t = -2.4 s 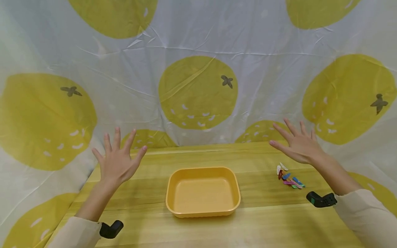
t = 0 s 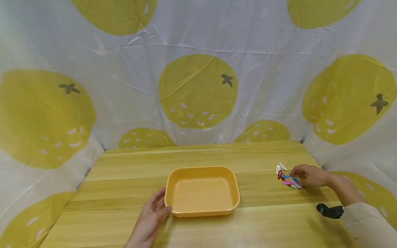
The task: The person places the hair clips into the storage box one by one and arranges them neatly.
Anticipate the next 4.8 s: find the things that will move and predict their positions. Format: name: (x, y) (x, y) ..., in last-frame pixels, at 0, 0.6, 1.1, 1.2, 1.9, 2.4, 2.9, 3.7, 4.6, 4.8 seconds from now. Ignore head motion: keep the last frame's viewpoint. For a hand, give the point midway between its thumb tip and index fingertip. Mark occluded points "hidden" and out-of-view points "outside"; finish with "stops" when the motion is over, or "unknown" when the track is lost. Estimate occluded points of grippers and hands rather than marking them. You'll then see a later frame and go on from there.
blue hair clip: (295, 180) (295, 179) (295, 178) (295, 177) (274, 165) (250, 160) (235, 157) (214, 161) (192, 173) (187, 177)
right hand: (291, 181) (292, 181) (290, 177) (290, 175) (269, 163) (246, 159) (230, 155) (210, 160) (186, 173) (182, 177)

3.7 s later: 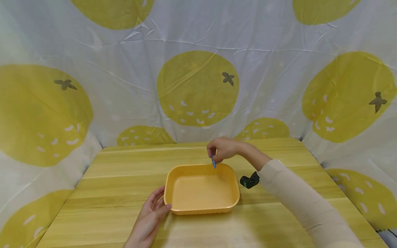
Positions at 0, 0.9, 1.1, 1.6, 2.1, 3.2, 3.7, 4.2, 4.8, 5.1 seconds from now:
blue hair clip: (213, 162) (191, 174) (186, 178) (181, 184) (176, 190) stops
right hand: (209, 160) (185, 174) (181, 177) (175, 182) (171, 187) (172, 188) (172, 189) (173, 186) (183, 175) (189, 170)

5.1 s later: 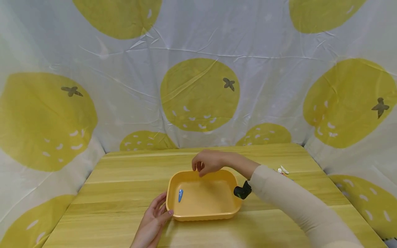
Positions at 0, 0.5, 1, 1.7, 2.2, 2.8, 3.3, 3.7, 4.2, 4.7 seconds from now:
right hand: (192, 174) (203, 173) (213, 172) (230, 168) (252, 164) (277, 169) (292, 182) (294, 188) (294, 188) (292, 181)

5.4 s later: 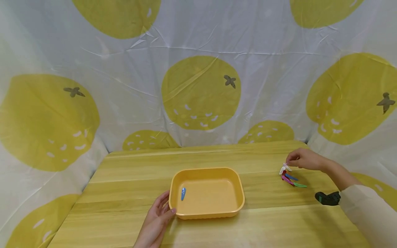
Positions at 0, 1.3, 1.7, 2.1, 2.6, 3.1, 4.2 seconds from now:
light pink hair clip: (283, 167) (260, 159) (251, 161) (242, 163) (228, 166) (215, 170) (195, 189)
right hand: (283, 165) (257, 158) (248, 160) (239, 161) (224, 164) (210, 171) (190, 188)

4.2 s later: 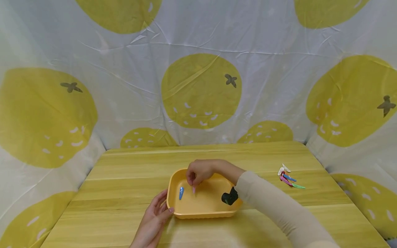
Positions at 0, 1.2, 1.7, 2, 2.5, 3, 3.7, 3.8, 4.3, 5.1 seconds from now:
light pink hair clip: (194, 189) (187, 195) stops
right hand: (189, 187) (182, 194) (182, 193) (182, 193) (181, 192) (181, 192) (189, 184) (191, 183) (203, 176) (219, 170)

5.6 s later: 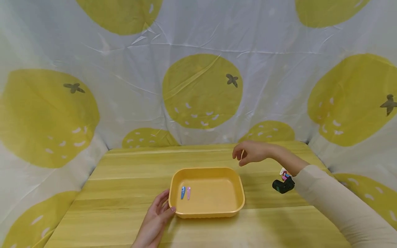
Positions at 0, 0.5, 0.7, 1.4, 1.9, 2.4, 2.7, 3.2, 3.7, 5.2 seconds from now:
magenta hair clip: (285, 177) (285, 177) (285, 177) (285, 177) (286, 180) (286, 179) (286, 178) (286, 176) (281, 172) (260, 167)
right hand: (233, 163) (253, 162) (261, 164) (278, 177) (283, 182) (283, 182) (280, 180) (280, 176) (275, 171) (253, 166)

